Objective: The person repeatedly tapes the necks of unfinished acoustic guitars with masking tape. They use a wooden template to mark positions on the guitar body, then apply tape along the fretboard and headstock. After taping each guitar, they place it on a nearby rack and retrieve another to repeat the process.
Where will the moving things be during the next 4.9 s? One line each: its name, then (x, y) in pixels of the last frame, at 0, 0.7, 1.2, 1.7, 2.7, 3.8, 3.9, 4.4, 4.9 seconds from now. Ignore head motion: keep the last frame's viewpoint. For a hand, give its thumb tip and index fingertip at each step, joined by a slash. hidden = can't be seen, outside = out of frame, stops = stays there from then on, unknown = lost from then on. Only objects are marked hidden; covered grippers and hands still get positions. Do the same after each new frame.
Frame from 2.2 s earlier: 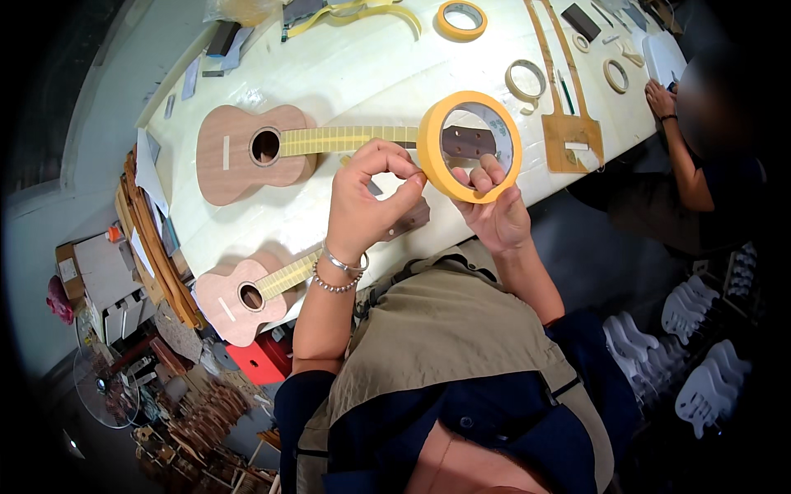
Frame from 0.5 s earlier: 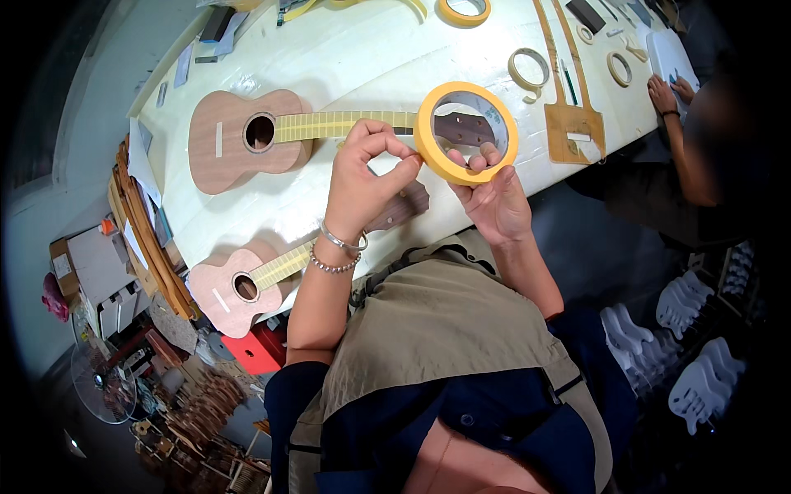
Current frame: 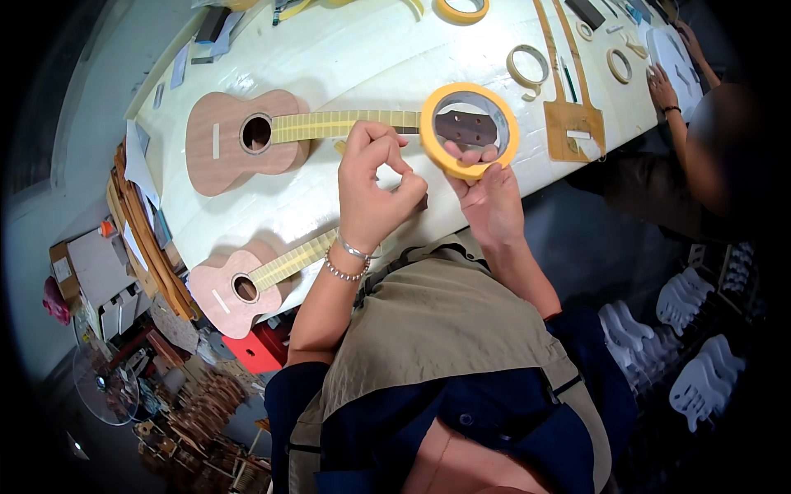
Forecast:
yellow masking tape roll: (468, 131) (466, 134) (467, 141) (464, 154) (523, 135) stops
yellow-handled knife: (341, 147) (341, 147) (341, 147) (341, 147) (341, 147) (341, 147) (375, 147) (408, 134) (435, 129)
left hand: (416, 170)/(401, 171) (414, 162)/(405, 156) (423, 162)/(406, 145) (417, 171)/(414, 166) (353, 131)/(343, 133) (344, 173)/(355, 160) (347, 173)/(358, 160) (385, 168)/(387, 149) (423, 142)/(411, 119)
right hand: (500, 162)/(486, 159) (493, 170)/(483, 160) (501, 173)/(485, 158) (469, 184)/(473, 153) (494, 125)/(544, 115) (489, 124)/(534, 112) (489, 124)/(533, 111) (486, 125)/(527, 109) (485, 124)/(513, 110)

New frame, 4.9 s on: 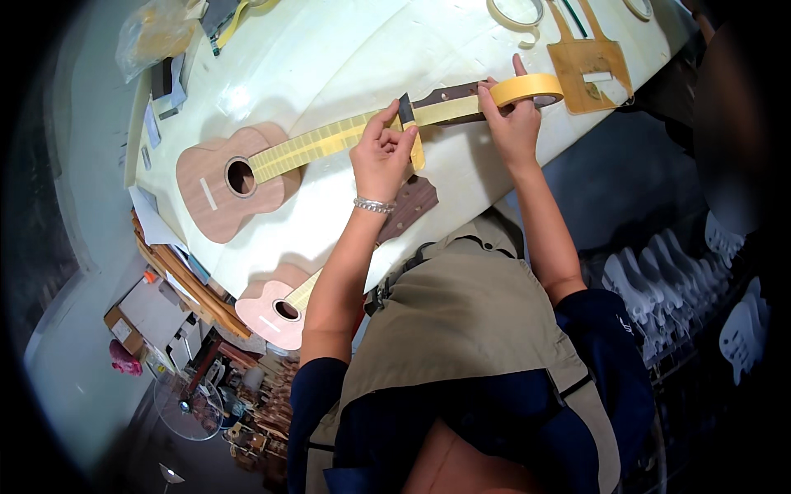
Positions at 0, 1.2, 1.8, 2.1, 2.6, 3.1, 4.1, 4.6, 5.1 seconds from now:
yellow masking tape roll: (525, 91) (397, 32) stops
unfinished wooden guitar, darker body: (276, 161) (276, 161) (166, 272) (203, 367) (290, 413) (304, 367) (591, 454) (576, 450) (573, 444)
unfinished wooden guitar, pale body: (308, 291) (308, 291) (319, 314) (286, 444) (285, 388) (286, 326) (580, 456) (559, 454) (559, 446)
yellow-handled knife: (412, 132) (390, 171) stops
left hand: (414, 130)/(394, 106) (277, 158)/(234, 132) (155, 225)/(136, 207) (157, 364)/(145, 356) (214, 410)/(186, 394) (357, 371)/(341, 369) (638, 322)/(630, 310) (641, 325)/(635, 309) (633, 327)/(628, 311)
right hand: (480, 89)/(511, 63) (393, 216)/(389, 210) (383, 207)/(364, 178) (216, 426)/(167, 437) (208, 430)/(171, 411) (255, 373)/(247, 365) (581, 479)/(579, 477) (561, 487)/(559, 485) (553, 473)/(542, 472)

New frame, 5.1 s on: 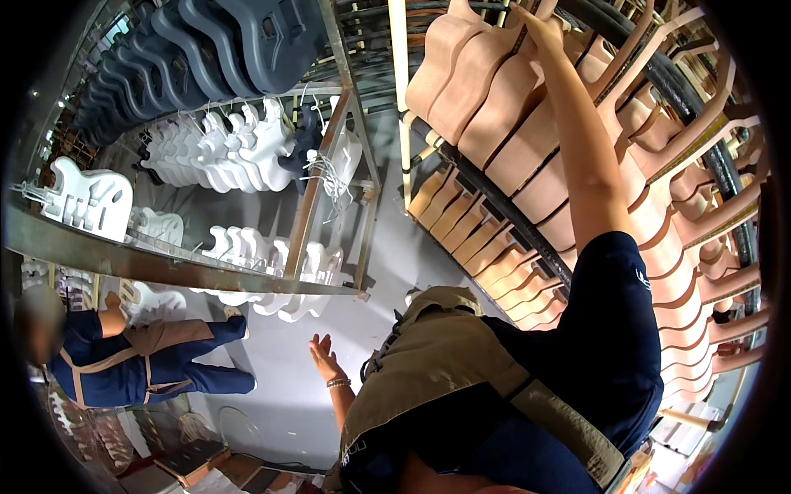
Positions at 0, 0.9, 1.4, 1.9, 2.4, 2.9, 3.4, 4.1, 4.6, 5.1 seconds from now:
unfinished wooden guitar, dark fretboard: hidden (393, 44) outside outside outside outside stops
left hand: (310, 340)/(317, 333) (369, 368)/(357, 369) (400, 457)/(354, 470) outside outside outside outside outside outside outside
right hand: (514, 9)/(536, 22) outside (333, 486)/(316, 466) outside outside outside outside outside outside outside

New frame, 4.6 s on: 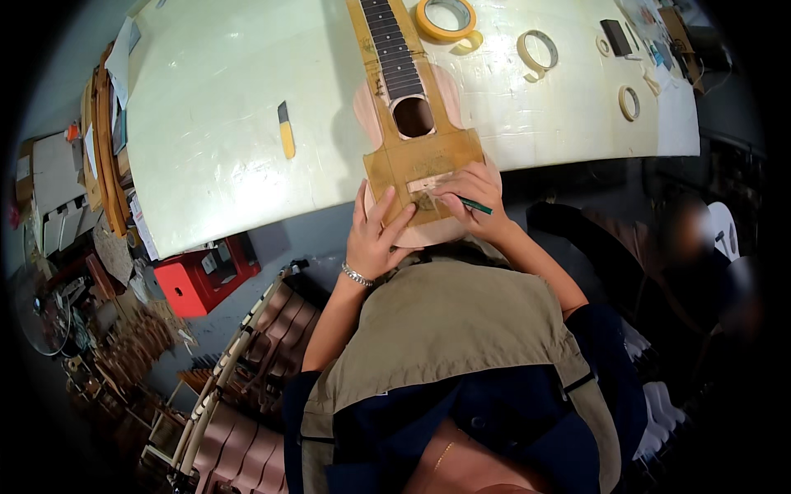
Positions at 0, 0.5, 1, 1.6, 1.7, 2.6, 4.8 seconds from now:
yellow-handled knife: (285, 130) (285, 130) (285, 130) (285, 130) (285, 130) (285, 130) (436, 190)
brown guitar-shaped template: (419, 138) (420, 139) (429, 126) (570, 111) stops
green pencil: (465, 201) (443, 180) (508, 139) (591, 125) (578, 101) stops
thin beige masking tape roll: (536, 51) (536, 51) (536, 51) (536, 51) (536, 51) (497, 137) (478, 157)
left hand: (420, 245)/(413, 206) (422, 246)/(414, 208) (399, 237)/(372, 188) (386, 229)/(353, 177) (386, 229)/(355, 179) (446, 173)/(440, 171) (421, 165)/(413, 170)
right hand: (441, 198)/(439, 190) (434, 179)/(439, 181) (476, 136)/(493, 143) (588, 126)/(585, 118) (579, 107)/(572, 96) (472, 169)/(488, 140) (430, 185)/(424, 166)

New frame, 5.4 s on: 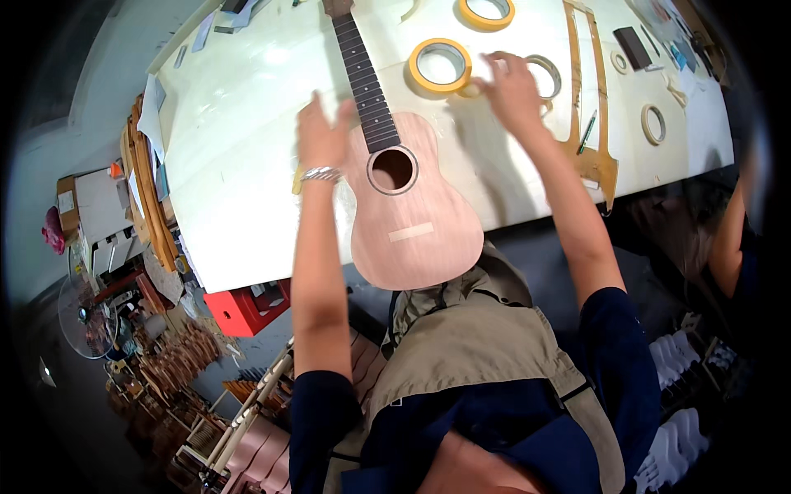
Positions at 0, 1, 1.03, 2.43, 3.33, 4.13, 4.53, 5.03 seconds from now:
yellow masking tape roll: (440, 67) (458, 200) (480, 202) (503, 197) (494, 194) (492, 193) (467, 254) (447, 237)
yellow-handled knife: (298, 178) (298, 178) (298, 178) (298, 178) (331, 165) (416, 218) (403, 234) (384, 229)
left hand: (356, 100)/(318, 91) (359, 227)/(359, 227) (340, 234)/(340, 236) (364, 243)/(336, 204) (328, 159)/(317, 152) (414, 214)/(404, 188) (411, 215)/(401, 187) (397, 254)/(389, 255)
right hand: (470, 82)/(480, 58) (481, 208)/(493, 173) (504, 207)/(514, 174) (470, 194)/(525, 168) (456, 184)/(472, 159) (453, 184)/(460, 164) (416, 260)/(416, 261) (469, 250)/(473, 208)

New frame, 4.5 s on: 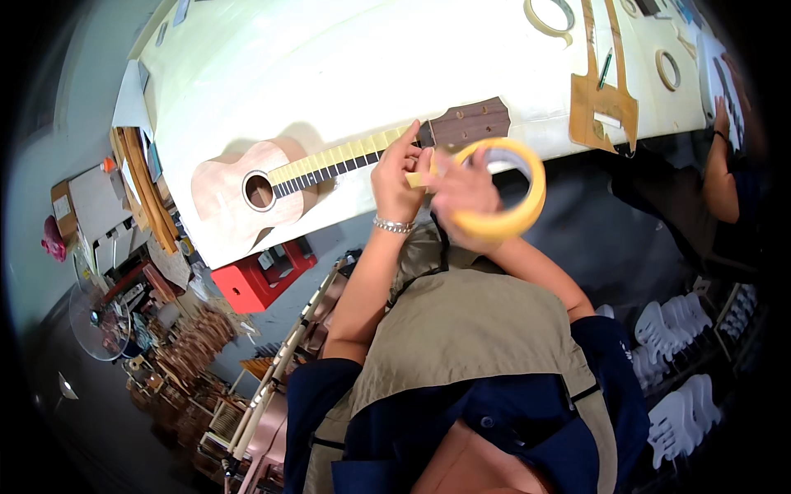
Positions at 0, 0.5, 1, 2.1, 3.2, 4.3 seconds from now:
yellow masking tape roll: (497, 189) (459, 177) (488, 143) (516, 127) (518, 129) (449, 33)
yellow-handled knife: (418, 177) (397, 173) (397, 173) (397, 173) (406, 184) hidden
left hand: (425, 155)/(413, 124) (414, 197)/(405, 198) (279, 180)/(273, 179) (332, 194)/(280, 172) (403, 188)/(391, 187) (405, 173)/(401, 155)
right hand: (437, 200)/(438, 200) (497, 186)/(497, 140) (477, 127)/(514, 82) (472, 117)/(538, 81) (475, 127)/(497, 90) (440, 74)/(435, 55)

